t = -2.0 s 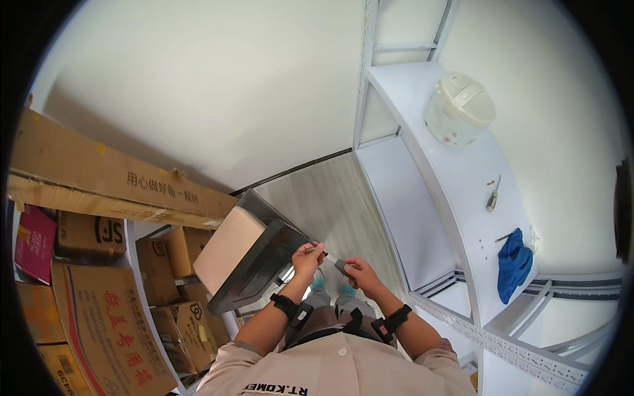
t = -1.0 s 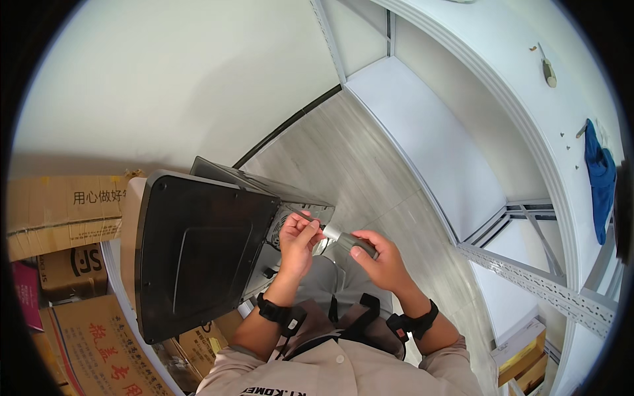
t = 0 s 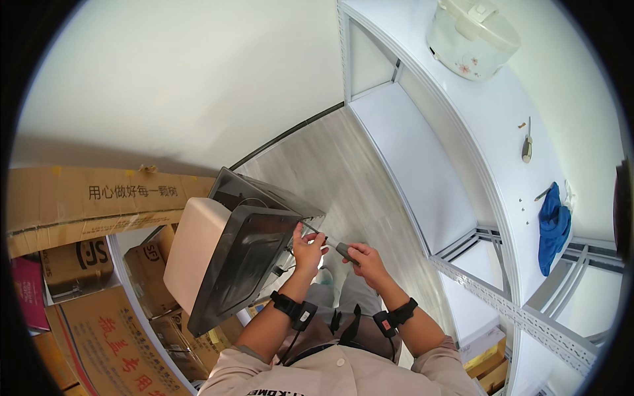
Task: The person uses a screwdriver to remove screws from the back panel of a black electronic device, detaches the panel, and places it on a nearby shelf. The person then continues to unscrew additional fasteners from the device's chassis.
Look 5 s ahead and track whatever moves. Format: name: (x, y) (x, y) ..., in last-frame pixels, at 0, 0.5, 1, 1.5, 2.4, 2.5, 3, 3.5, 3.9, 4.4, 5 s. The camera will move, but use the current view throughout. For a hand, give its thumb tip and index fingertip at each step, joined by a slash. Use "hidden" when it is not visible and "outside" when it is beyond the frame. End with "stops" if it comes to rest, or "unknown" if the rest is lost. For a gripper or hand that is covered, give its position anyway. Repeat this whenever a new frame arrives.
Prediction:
gray-handled long screwdriver: (332, 244) (332, 244) (334, 244) (336, 246) (339, 238) (339, 238) (350, 234) (308, 222) (310, 206) (301, 209) (298, 208)
left hand: (322, 235)/(300, 224) (321, 235)/(300, 225) (321, 228)/(310, 227) (319, 229)/(316, 227) (319, 225)/(312, 224) (319, 225)/(312, 224) (320, 257)/(315, 248) (250, 307)/(239, 310) (214, 319)/(207, 305) (212, 316)/(208, 303) (207, 312)/(208, 304)
right hand: (350, 249)/(344, 247) (350, 250)/(343, 248) (342, 259)/(345, 243) (356, 243)/(346, 247) (350, 253)/(352, 237) (351, 253)/(352, 237) (350, 254)/(347, 248) (286, 228)/(284, 212) (284, 213)/(287, 193) (281, 220)/(281, 201) (276, 218)/(277, 202)

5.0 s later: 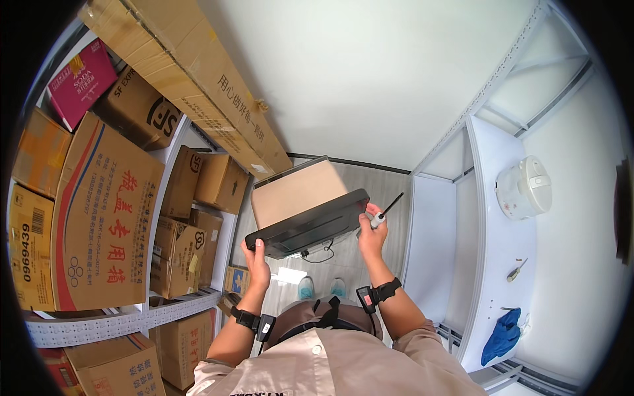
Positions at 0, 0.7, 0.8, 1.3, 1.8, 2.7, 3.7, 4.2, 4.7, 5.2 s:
gray-handled long screwdriver: (378, 219) (378, 210) (380, 209) (373, 214) (387, 206) (386, 206) (385, 207) (380, 209) stops
left hand: (257, 241)/(255, 236) (258, 240)/(255, 236) (259, 239)/(255, 236) (259, 237)/(253, 234) (260, 240)/(255, 237) (263, 242)/(256, 238) (271, 240)/(255, 235) (268, 243)/(256, 236) stops
right hand: (362, 215)/(368, 206) (368, 210)/(370, 202) (369, 209)/(372, 203) (367, 210)/(367, 207) (369, 202)/(369, 194) (366, 203)/(367, 197) (366, 213)/(370, 195) (361, 213)/(371, 194) (359, 210)/(370, 193) (363, 208)/(373, 194)

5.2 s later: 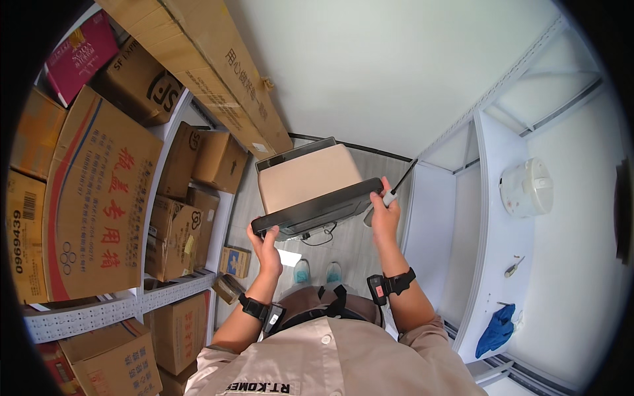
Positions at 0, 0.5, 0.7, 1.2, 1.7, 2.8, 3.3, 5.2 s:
gray-handled long screwdriver: (390, 196) (408, 203) (417, 220) (420, 256) (393, 315) (350, 353) (336, 352) (459, 349)
small screw: hidden hidden hidden hidden hidden (329, 306) (330, 299) (473, 317)
left hand: (274, 228)/(258, 218) (272, 229)/(259, 220) (271, 229)/(259, 221) (266, 236)/(256, 220) (293, 268)/(294, 267) (330, 304)/(331, 301) (327, 300)/(331, 298) (470, 319)/(472, 317)
right hand: (373, 194)/(382, 180) (395, 199)/(394, 190) (406, 214)/(404, 208) (408, 249)/(406, 244) (384, 305)/(384, 301) (348, 347)/(349, 347) (334, 345)/(335, 345) (451, 343)/(451, 343)

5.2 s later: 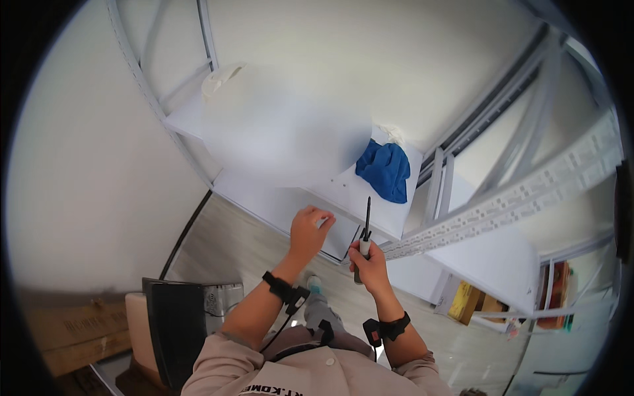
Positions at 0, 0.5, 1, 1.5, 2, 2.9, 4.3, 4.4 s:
gray-handled long screwdriver: (365, 241) (364, 191) (356, 184) (290, 205) (210, 280) (181, 265) (176, 267) (176, 267)
small screw: (330, 216) (333, 191) hidden hidden hidden hidden hidden hidden
left hand: (331, 220)/(329, 217) (334, 193)/(333, 192) (334, 197)/(331, 189) (260, 228)/(255, 225) (196, 330)/(196, 326) (219, 371)/(233, 357) (214, 363)/(213, 357) (212, 361)/(211, 355)
right hand: (350, 252)/(352, 250) (354, 201)/(355, 200) (347, 194)/(349, 193) (286, 220)/(286, 217) (208, 296)/(208, 290) (182, 278)/(174, 267) (177, 281)/(167, 267) (177, 281)/(166, 266)

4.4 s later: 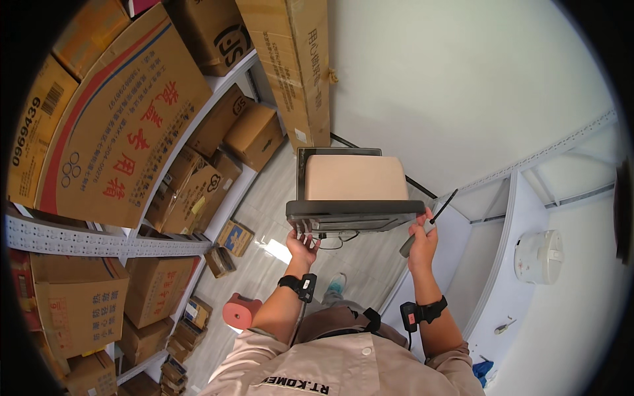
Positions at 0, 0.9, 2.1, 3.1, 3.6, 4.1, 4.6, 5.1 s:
gray-handled long screwdriver: (429, 225) (333, 246) (363, 238) (398, 220) (397, 222) (414, 221) (445, 223) (466, 239)
black back panel: (355, 221) (353, 222) (350, 224) (350, 223) (352, 224) (353, 228) (360, 228) (381, 234)
left hand: (294, 230)/(300, 228) (294, 232)/(297, 224) (295, 235)/(300, 233) (298, 230)/(300, 232) (295, 229)/(300, 225) (296, 235)/(304, 236) (278, 248)/(289, 247) (280, 235)/(286, 231)
right hand: (416, 226)/(425, 209) (348, 250)/(336, 219) (375, 240)/(368, 220) (405, 229)/(404, 216) (403, 224)/(401, 215) (409, 222)/(415, 217) (433, 224)/(436, 225) (454, 237)/(454, 240)

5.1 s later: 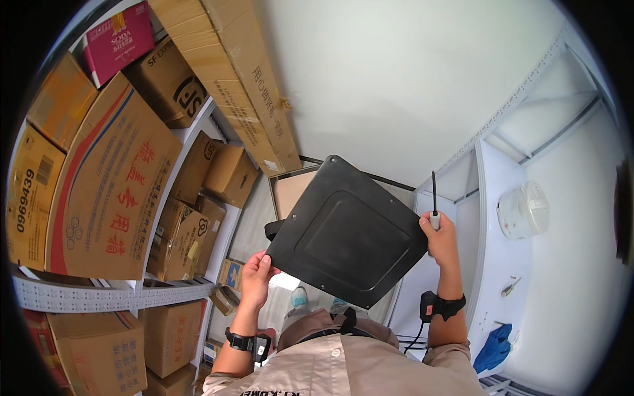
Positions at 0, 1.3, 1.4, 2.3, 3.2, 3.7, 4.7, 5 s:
gray-handled long screwdriver: (435, 217) (478, 304) (482, 313) (531, 310) (490, 347) (490, 346) (538, 346) (535, 344)
black back panel: (349, 232) (415, 275) (426, 282) (498, 292) (531, 264) (533, 274) (517, 300) (521, 311)
left hand: (267, 256)/(272, 251) (350, 233)/(355, 238) (370, 236)/(372, 242) (477, 262)/(476, 267) (512, 252)/(509, 255) (510, 267)/(505, 267) (490, 277)/(490, 277) (497, 278)/(501, 279)
right hand: (423, 219)/(425, 221) (468, 301)/(468, 302) (473, 310)/(472, 311) (526, 307)/(526, 307) (489, 339)/(488, 339) (490, 337)/(489, 337) (548, 340)/(538, 339) (545, 337)/(535, 338)

